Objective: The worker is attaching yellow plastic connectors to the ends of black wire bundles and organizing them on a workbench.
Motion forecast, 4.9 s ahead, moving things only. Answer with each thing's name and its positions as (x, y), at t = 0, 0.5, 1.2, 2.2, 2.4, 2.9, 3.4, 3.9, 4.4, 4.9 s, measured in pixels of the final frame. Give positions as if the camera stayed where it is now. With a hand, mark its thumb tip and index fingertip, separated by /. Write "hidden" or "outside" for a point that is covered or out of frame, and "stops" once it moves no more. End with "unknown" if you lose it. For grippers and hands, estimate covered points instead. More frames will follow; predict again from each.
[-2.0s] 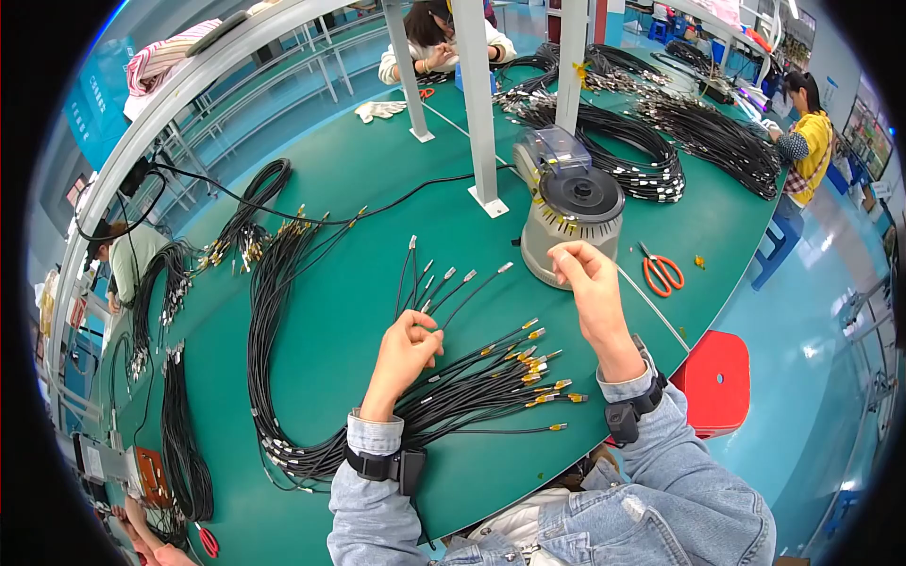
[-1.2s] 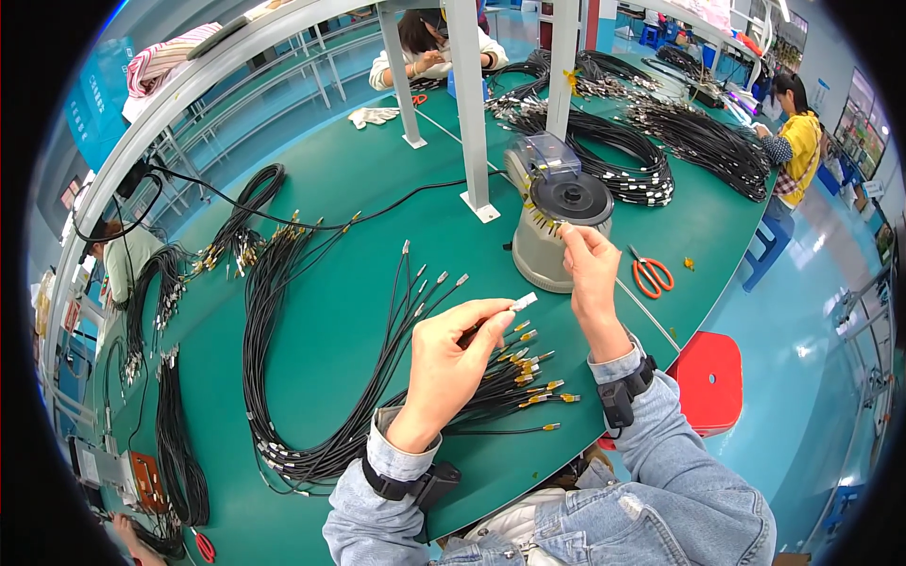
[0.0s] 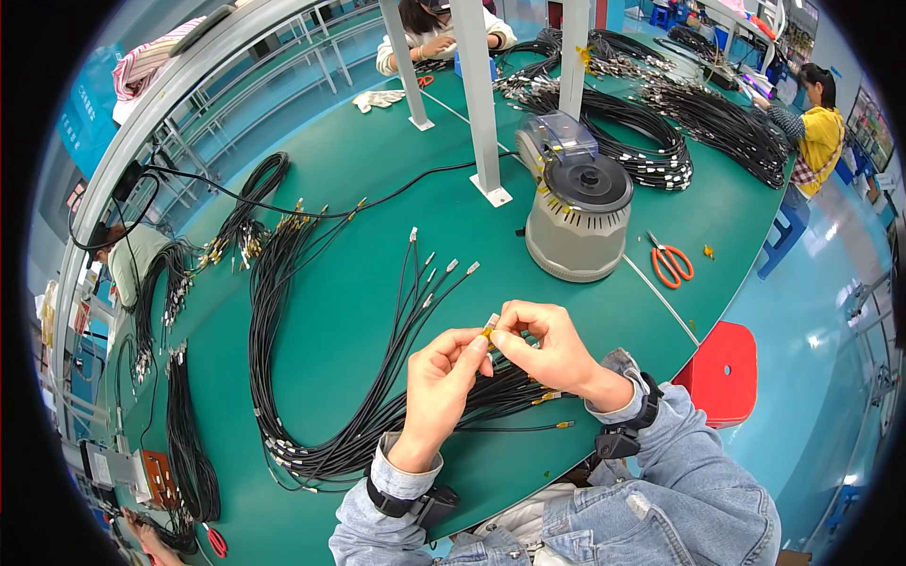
black cable with metal connector: (483, 337) (485, 338) (477, 349) (476, 337) (476, 339) (480, 344) (483, 345) (489, 349) (498, 347) (483, 331)
left hand: (481, 341)/(490, 333) (485, 345)/(495, 337) (470, 333)/(481, 354) (471, 338)/(468, 338) (472, 341)/(470, 342) (475, 344)/(479, 351) (475, 342)/(484, 351) (477, 344)/(493, 365) (492, 354)/(507, 369) (483, 344)/(481, 345)

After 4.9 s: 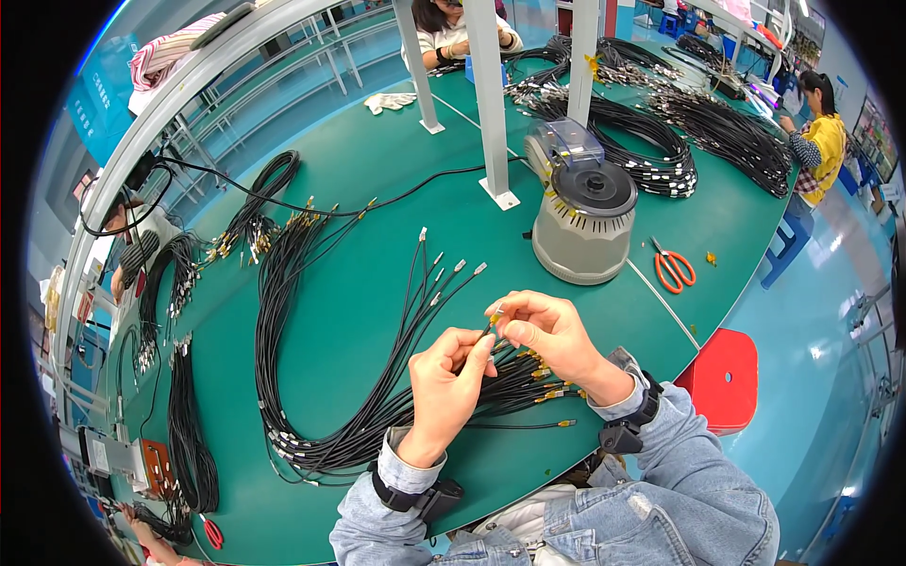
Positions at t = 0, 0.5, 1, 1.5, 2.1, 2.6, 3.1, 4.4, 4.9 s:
black cable with metal connector: (490, 328) (520, 287) stops
black cable with metal connector: (466, 283) (466, 283) (466, 283) (474, 274) (506, 287) (489, 317) (494, 321) stops
piece of yellow tape: (494, 320) (524, 279) stops
piece of yellow tape: hidden hidden (569, 214) (577, 214) (543, 281) (492, 318) stops
left hand: (489, 341)/(487, 342) (459, 324)/(451, 311) (422, 325)/(415, 324) (436, 318)/(431, 304) (502, 297)/(500, 281) (479, 322)/(490, 312) stops
right hand: (508, 323)/(492, 314) (536, 269)/(528, 265) (579, 214)/(568, 224) (586, 210)/(575, 218) (552, 287)/(550, 292) (499, 326)/(506, 331) stops

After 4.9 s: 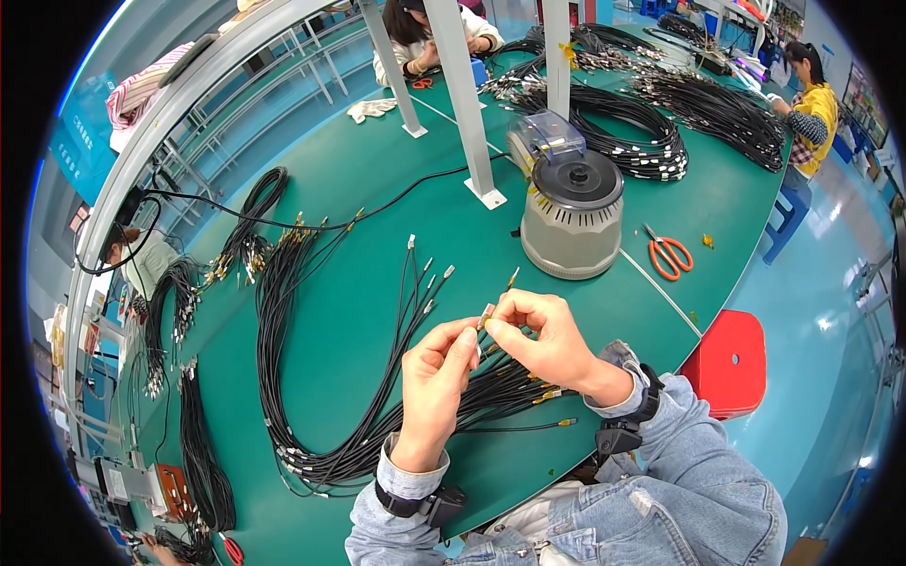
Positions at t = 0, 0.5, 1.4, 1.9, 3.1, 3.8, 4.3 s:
left hand: (470, 334)/(482, 320) (469, 333)/(480, 322) (477, 336)/(487, 323) (454, 327)/(466, 346) (473, 330)/(473, 322) (475, 335)/(481, 324) (478, 337)/(484, 326)

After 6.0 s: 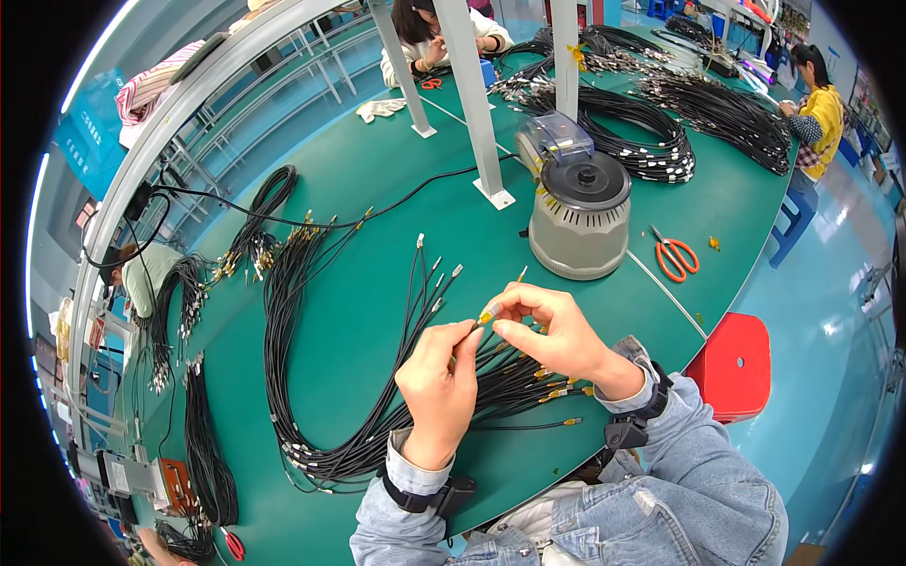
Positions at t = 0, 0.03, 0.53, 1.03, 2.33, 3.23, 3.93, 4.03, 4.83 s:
black cable with metal connector: (476, 325) (475, 325) (472, 321) (483, 328) (501, 331) hidden hidden hidden hidden
black cable with metal connector: (447, 286) (447, 286) (447, 286) (447, 286) (447, 286) (447, 286) (430, 273) (429, 261) (463, 272)
bundle of black cables with yellow-taped ends: (490, 389) (490, 389) (490, 389) (490, 389) (490, 389) (490, 389) (453, 393) (451, 392) (477, 381)
left hand: (471, 329)/(470, 333) (468, 326)/(467, 329) (470, 330)/(471, 327) (478, 333)/(488, 336) (502, 336)/(514, 340) (452, 357)/(449, 344) (395, 326)/(389, 316) (396, 321)/(391, 312) (429, 325)/(427, 312)
right hand: (499, 328)/(489, 316) (499, 328)/(489, 316) (497, 330)/(487, 314) (498, 323)/(495, 325) (503, 314)/(494, 323) (529, 358)/(521, 339) (514, 381)/(488, 370) (517, 358)/(501, 342) (595, 187)/(597, 170)

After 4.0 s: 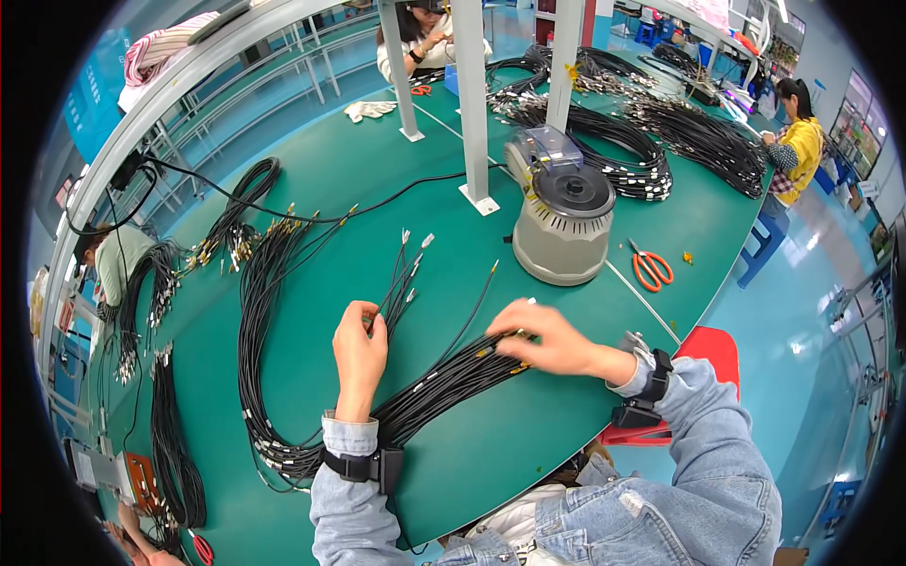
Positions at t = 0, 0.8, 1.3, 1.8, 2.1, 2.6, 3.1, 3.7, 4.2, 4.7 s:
black cable with metal connector: (416, 259) (452, 271) (488, 304) (488, 316) (484, 316) (478, 307) (478, 305) (472, 320) (471, 333) (473, 334)
piece of yellow tape: hidden hidden hidden (562, 221) (566, 221) (561, 220) (535, 256) (492, 313) (480, 329) (479, 327)
bundle of black cables with yellow-taped ends: (439, 388) (469, 375) stops
left hand: (380, 317)/(376, 307) (418, 320)/(416, 308) (463, 336)/(462, 314) (468, 337)/(468, 325) (466, 338)/(463, 327) (459, 332)/(458, 322) (465, 323)/(466, 309) (478, 320)/(480, 306) (474, 332)/(480, 314) (478, 336)/(482, 315)
right hand: (504, 356)/(488, 340) (585, 197)/(587, 182) (614, 227)/(604, 228) (569, 212)/(554, 224) (574, 212)/(559, 226) (569, 213)/(559, 220) (576, 226)/(566, 231) (496, 323)/(496, 325) (485, 332)/(486, 341) (487, 328)/(487, 339)

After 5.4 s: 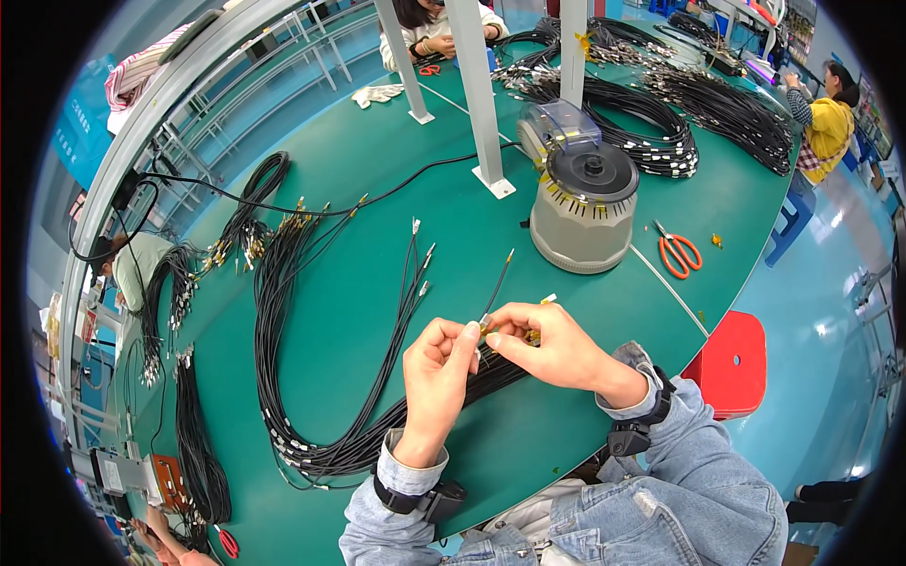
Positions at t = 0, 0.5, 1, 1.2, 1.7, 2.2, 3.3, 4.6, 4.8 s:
left hand: (475, 327)/(472, 342) (465, 323)/(467, 337) (465, 322)/(469, 335) (469, 324)/(473, 337) (466, 327)/(470, 337) (472, 336)/(467, 336) (473, 334)/(490, 357) (500, 342)/(496, 336) (483, 334)/(479, 328)
right hand: (491, 342)/(491, 339) (487, 337)/(486, 332) (490, 340)/(495, 343) (489, 344)/(497, 345) (491, 336)/(500, 342) (494, 333)/(496, 337) (497, 334)/(496, 334) (654, 185)/(646, 186) (649, 172)/(646, 182)

